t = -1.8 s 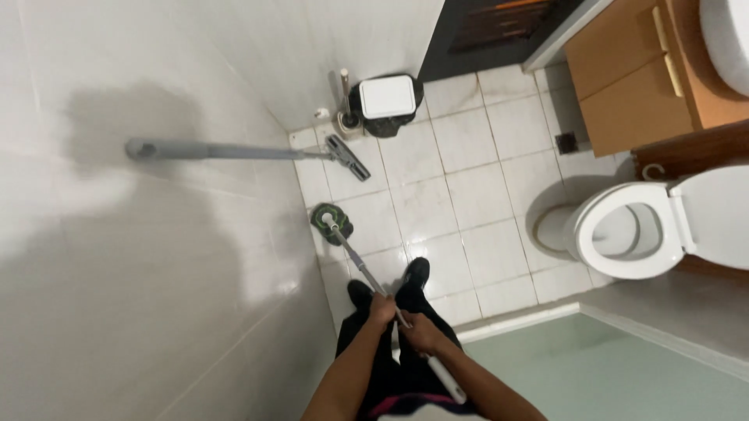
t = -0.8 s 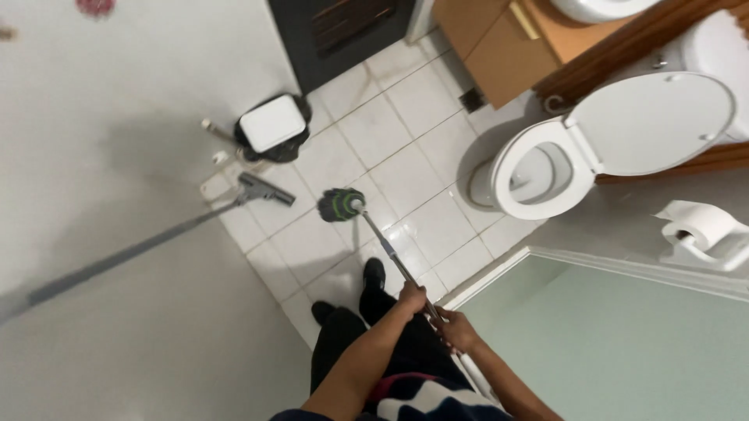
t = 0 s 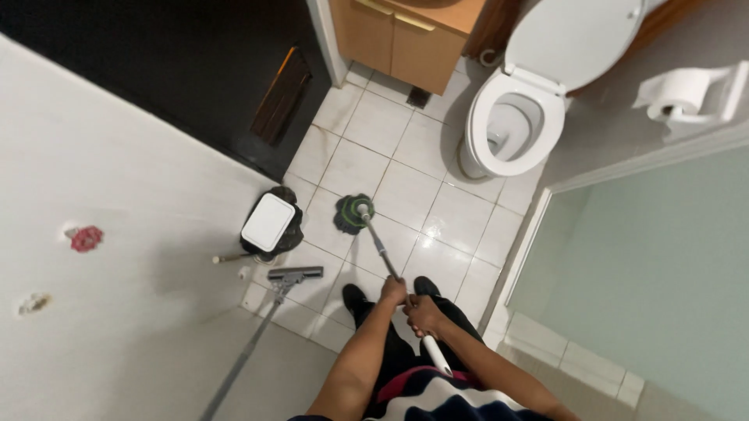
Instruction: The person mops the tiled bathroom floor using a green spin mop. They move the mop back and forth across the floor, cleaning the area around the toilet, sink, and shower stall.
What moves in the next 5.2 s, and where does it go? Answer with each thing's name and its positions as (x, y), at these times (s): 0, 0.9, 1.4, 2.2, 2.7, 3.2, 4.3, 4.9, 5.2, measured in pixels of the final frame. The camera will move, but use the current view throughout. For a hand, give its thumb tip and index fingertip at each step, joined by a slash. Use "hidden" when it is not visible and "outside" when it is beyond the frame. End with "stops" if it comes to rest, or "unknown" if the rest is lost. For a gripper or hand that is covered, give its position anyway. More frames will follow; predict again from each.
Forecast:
green spin mop: (380, 248) (377, 219) (458, 219) (311, 149) (371, 151) (380, 154) (425, 102) (446, 118) (468, 69)
left hand: (402, 276)/(398, 280) (402, 247)/(399, 252) (461, 258)/(452, 256) (332, 179)/(331, 186) (372, 198)/(365, 196) (367, 189)/(368, 191) (417, 145)/(412, 148) (429, 160)/(423, 160) (438, 101)/(431, 116)
right hand: (407, 310)/(403, 305) (400, 273)/(405, 268) (448, 277)/(451, 279) (329, 192)/(339, 195) (352, 205)/(358, 209) (341, 197)/(344, 201) (406, 146)/(409, 157) (417, 158)/(414, 167) (431, 111)/(433, 125)

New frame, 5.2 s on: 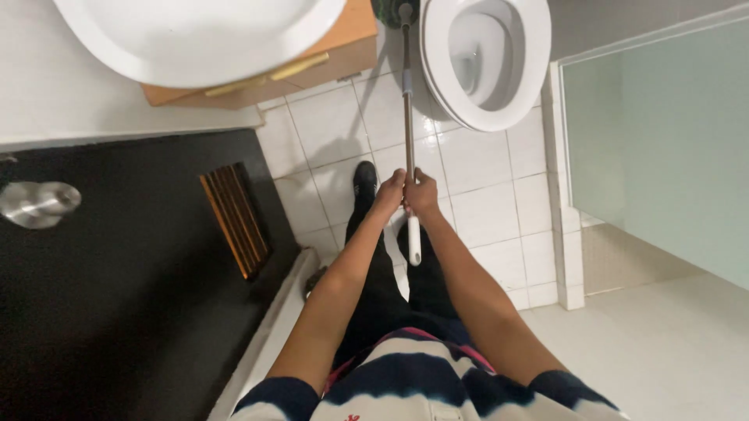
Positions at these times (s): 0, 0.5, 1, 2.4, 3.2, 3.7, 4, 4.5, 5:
green spin mop: (407, 83) (411, 92) (460, 212) (635, 239) (622, 219) (608, 123) (605, 55) (590, 15) (597, 82)
left hand: (407, 159)/(406, 168) (419, 159)/(407, 155) (471, 274)/(455, 260) (649, 309)/(618, 285) (625, 269)/(597, 252) (614, 183)/(586, 171) (617, 120)/(588, 113) (581, 77)/(559, 68) (596, 148)/(571, 137)
right hand: (405, 173)/(415, 172) (410, 187)/(420, 185) (473, 306)/(471, 296) (637, 333)/(628, 322) (633, 301)/(624, 293) (616, 209)/(607, 205) (616, 147)/(609, 144) (607, 103)/(594, 103) (590, 177)/(585, 170)

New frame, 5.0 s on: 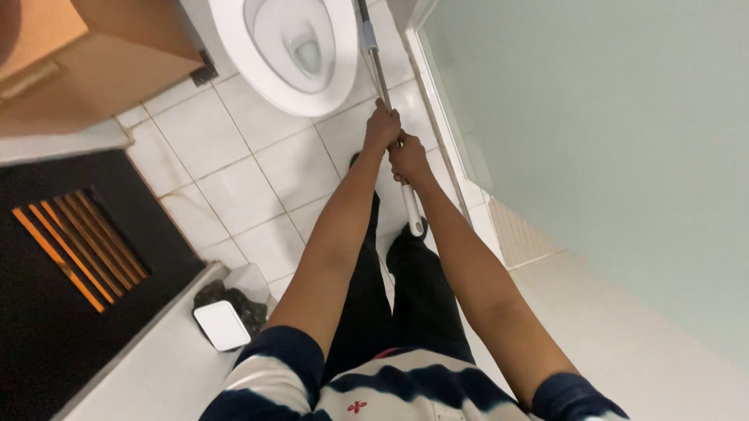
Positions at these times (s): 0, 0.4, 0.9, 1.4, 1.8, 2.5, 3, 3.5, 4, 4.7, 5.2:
green spin mop: (370, 35) (392, 140) (388, 221) (312, 281) (265, 296) (319, 276) (380, 268) (273, 302) (220, 316) (368, 268) (314, 288)
left hand: (396, 111)/(380, 102) (416, 199)/(399, 185) (406, 268)/(392, 253) (333, 323)/(329, 306) (292, 345)/(287, 330) (360, 313)/(348, 292) (400, 307)/(387, 289) (308, 340)/(300, 323) (268, 327)/(270, 318) (385, 310)/(378, 291) (337, 331)/(329, 312)
right hand: (390, 144)/(396, 137) (413, 233)/(419, 221) (399, 314)/(399, 309) (323, 362)/(326, 368) (297, 359)/(304, 360) (358, 348)/(359, 329) (382, 344)/(383, 345) (299, 366)/(303, 369) (254, 386)/(262, 366) (362, 352)/(373, 334) (321, 363)/(320, 363)

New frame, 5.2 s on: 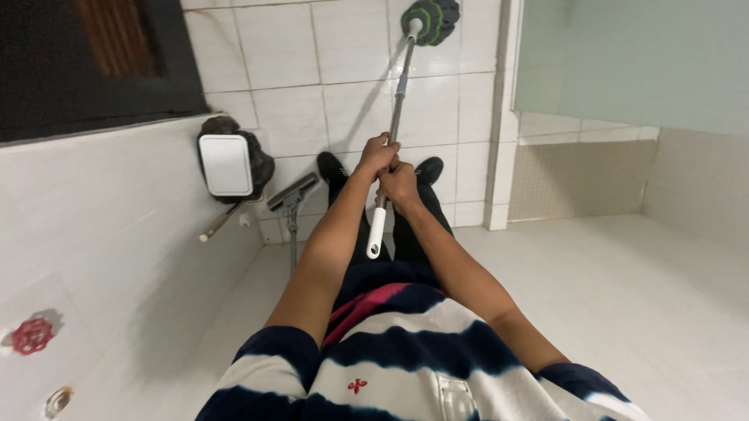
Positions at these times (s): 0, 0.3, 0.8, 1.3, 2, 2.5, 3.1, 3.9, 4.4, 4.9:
green spin mop: (401, 87) (307, 89) (252, 108) (383, 93) (410, 106) (297, 100) (292, 104) (472, 132) (373, 127) (259, 118)
left hand: (404, 147)/(392, 136) (329, 145)/(320, 140) (299, 145)/(298, 148) (403, 152)/(397, 148) (405, 166)/(397, 155) (318, 153)/(312, 148) (335, 145)/(332, 150) (464, 186)/(451, 175) (374, 181)/(365, 171) (299, 162)/(300, 161)
right hand: (380, 173)/(376, 175) (321, 180)/(322, 184) (296, 178)/(298, 172) (385, 183)/(396, 168) (382, 183)/(380, 193) (306, 188)/(307, 187) (332, 175)/(334, 160) (435, 196)/(431, 196) (344, 209)/(343, 217) (283, 204)/(291, 203)

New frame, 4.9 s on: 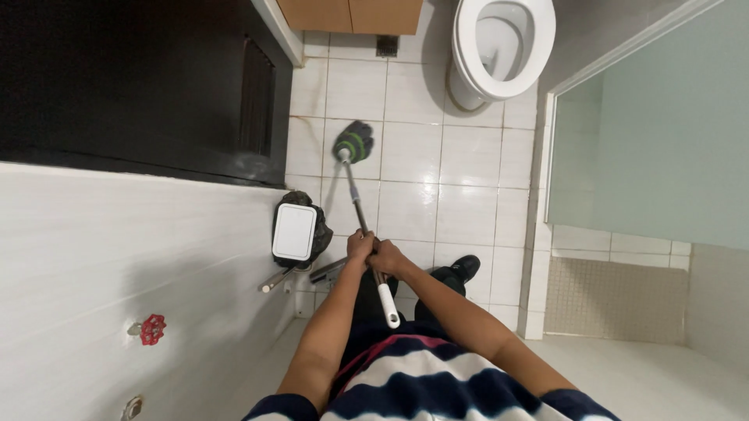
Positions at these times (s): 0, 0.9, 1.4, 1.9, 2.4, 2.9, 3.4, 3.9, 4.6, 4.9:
green spin mop: (355, 193) (435, 193) (531, 188) (499, 190) (382, 181) (363, 181) (443, 173) (457, 170) (407, 176) (472, 182)
left hand: (375, 232)/(372, 233) (461, 233)/(453, 235) (539, 235)/(523, 229) (491, 230)/(483, 228) (399, 220)/(388, 217) (397, 209)/(394, 213) (475, 198)/(473, 204) (478, 183)/(475, 191) (438, 197)/(434, 180) (504, 201)/(500, 186)
right hand: (364, 261)/(368, 263) (465, 258)/(464, 245) (527, 251)/(529, 247) (476, 243)/(472, 242) (390, 244)/(390, 247) (397, 227)/(400, 218) (537, 238)/(536, 228) (543, 215)/(542, 208) (503, 204)/(505, 194) (587, 204)/(594, 193)

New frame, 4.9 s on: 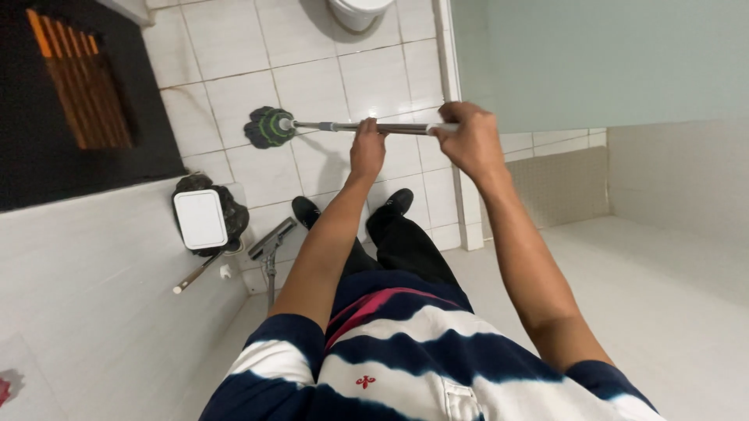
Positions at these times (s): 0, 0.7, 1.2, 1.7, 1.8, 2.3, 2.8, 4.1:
green spin mop: (329, 126) (260, 134) (228, 125) (355, 100) (371, 96) (313, 104) (191, 117) (340, 123)
left hand: (383, 135)/(375, 119) (311, 146)/(307, 132) (289, 138)/(284, 126) (393, 130)/(393, 116) (399, 131)/(400, 116) (353, 131)/(350, 118) (255, 146)/(249, 130) (390, 151)/(387, 139)
right hand: (434, 124)/(439, 110) (340, 151)/(342, 129) (318, 147)/(317, 134) (428, 154)/(432, 142) (430, 155)/(434, 145) (379, 142)/(382, 130) (262, 165)/(267, 153) (420, 169)/(425, 154)

